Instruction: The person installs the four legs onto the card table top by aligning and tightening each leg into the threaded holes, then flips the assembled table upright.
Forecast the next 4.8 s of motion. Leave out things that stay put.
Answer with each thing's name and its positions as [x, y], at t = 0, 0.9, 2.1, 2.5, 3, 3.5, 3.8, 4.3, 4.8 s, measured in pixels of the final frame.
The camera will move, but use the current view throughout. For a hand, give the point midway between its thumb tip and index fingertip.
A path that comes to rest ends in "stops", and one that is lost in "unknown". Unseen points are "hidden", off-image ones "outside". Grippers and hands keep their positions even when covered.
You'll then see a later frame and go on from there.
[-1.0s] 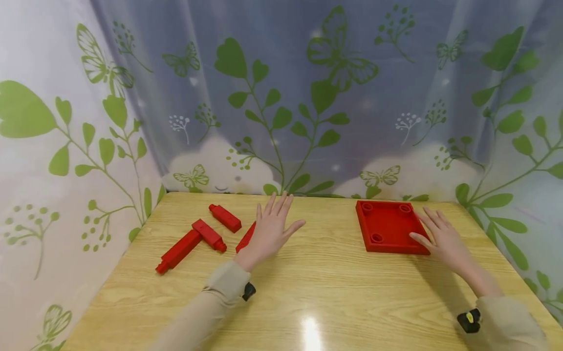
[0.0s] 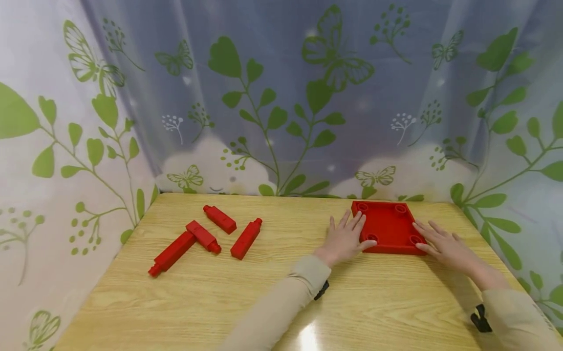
red square table top: [388, 227] [385, 228] [370, 229] [364, 229] [355, 230] [348, 231] [343, 231] [334, 231] [325, 232]
right hand: [407, 231] [404, 233] [390, 234] [384, 235] [375, 236] [368, 237] unknown

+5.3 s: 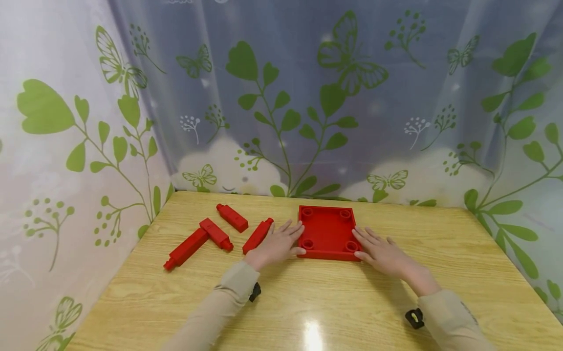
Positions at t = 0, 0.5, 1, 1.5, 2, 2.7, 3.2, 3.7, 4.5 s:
red square table top: [328, 233] [321, 233] [318, 232] [318, 234] [318, 240] [318, 250] [318, 255] [317, 261] [317, 263]

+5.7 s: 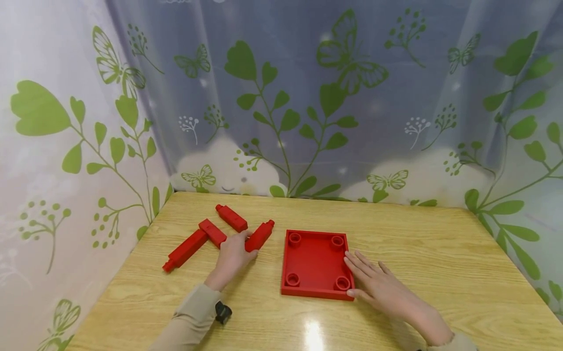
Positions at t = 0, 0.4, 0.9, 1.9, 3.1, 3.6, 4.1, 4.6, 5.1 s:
red table leg: [259, 236] [259, 233] [269, 229] [318, 210] [340, 226] stops
left hand: [256, 239] [257, 229] [272, 215] [321, 197] [344, 211] [346, 212] [348, 212] [342, 213] [348, 214]

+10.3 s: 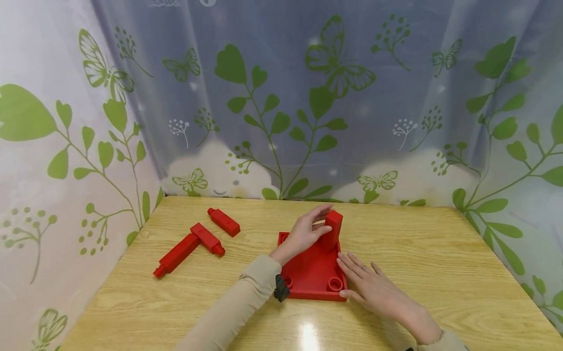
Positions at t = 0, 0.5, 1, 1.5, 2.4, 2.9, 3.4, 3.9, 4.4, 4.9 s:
left hand: [330, 215] [334, 216] [333, 216] [333, 215] [334, 218] [332, 218] [331, 217] [331, 216] [316, 219] [281, 218]

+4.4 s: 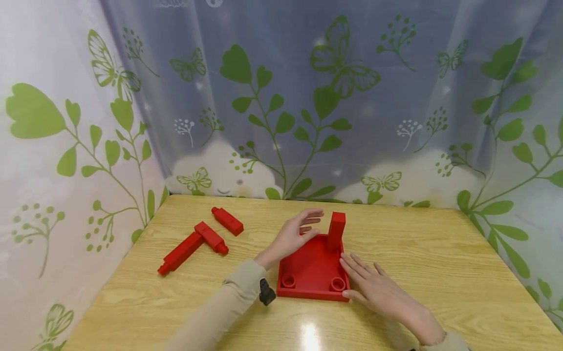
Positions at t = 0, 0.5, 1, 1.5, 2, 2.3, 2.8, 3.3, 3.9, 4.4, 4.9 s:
red table leg: [228, 221] [228, 221] [228, 221] [229, 219] [230, 222] [239, 219] [248, 213] [265, 215] [286, 216] [292, 222] [292, 224]
left hand: [319, 219] [285, 217] [255, 218] [242, 223] [246, 225] [251, 217] [254, 202] [269, 204] [286, 203] [293, 209] [294, 209]

